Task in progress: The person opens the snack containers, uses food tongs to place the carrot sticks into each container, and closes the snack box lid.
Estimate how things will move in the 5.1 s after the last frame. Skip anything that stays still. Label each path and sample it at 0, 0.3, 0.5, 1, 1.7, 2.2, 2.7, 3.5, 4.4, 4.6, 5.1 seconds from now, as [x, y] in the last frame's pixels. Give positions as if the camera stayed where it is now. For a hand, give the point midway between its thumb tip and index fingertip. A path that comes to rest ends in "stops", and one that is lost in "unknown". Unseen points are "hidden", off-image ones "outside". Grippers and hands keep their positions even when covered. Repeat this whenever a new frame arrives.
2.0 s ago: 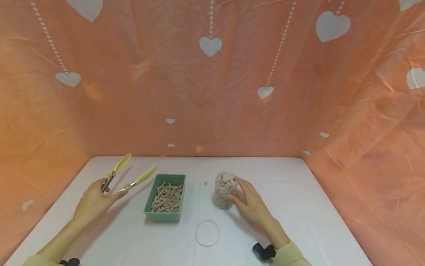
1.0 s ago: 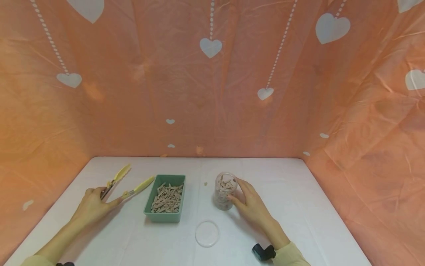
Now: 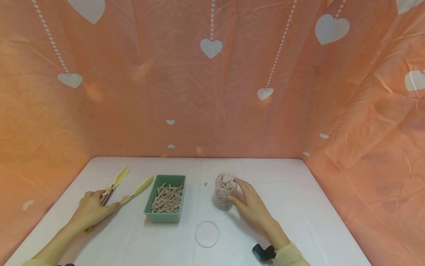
round clear plastic lid: [207, 233] [207, 233] [207, 233] [207, 233] [207, 233] [207, 233] [208, 233] [207, 232] [202, 206] [203, 195] [208, 177]
left hand: [108, 196] [106, 183] [111, 175] [148, 173] [202, 203] [210, 221] [206, 234] [205, 235] [202, 206] [201, 198] [205, 179]

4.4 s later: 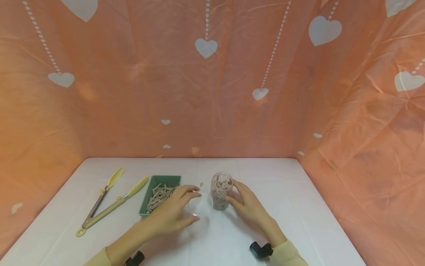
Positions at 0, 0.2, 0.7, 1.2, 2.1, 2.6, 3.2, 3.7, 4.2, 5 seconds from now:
round clear plastic lid: [198, 206] [199, 196] [203, 178] [216, 174] [222, 182] stops
left hand: [198, 207] [197, 198] [201, 179] [214, 175] [221, 182] [220, 182] [218, 179] [219, 182] stops

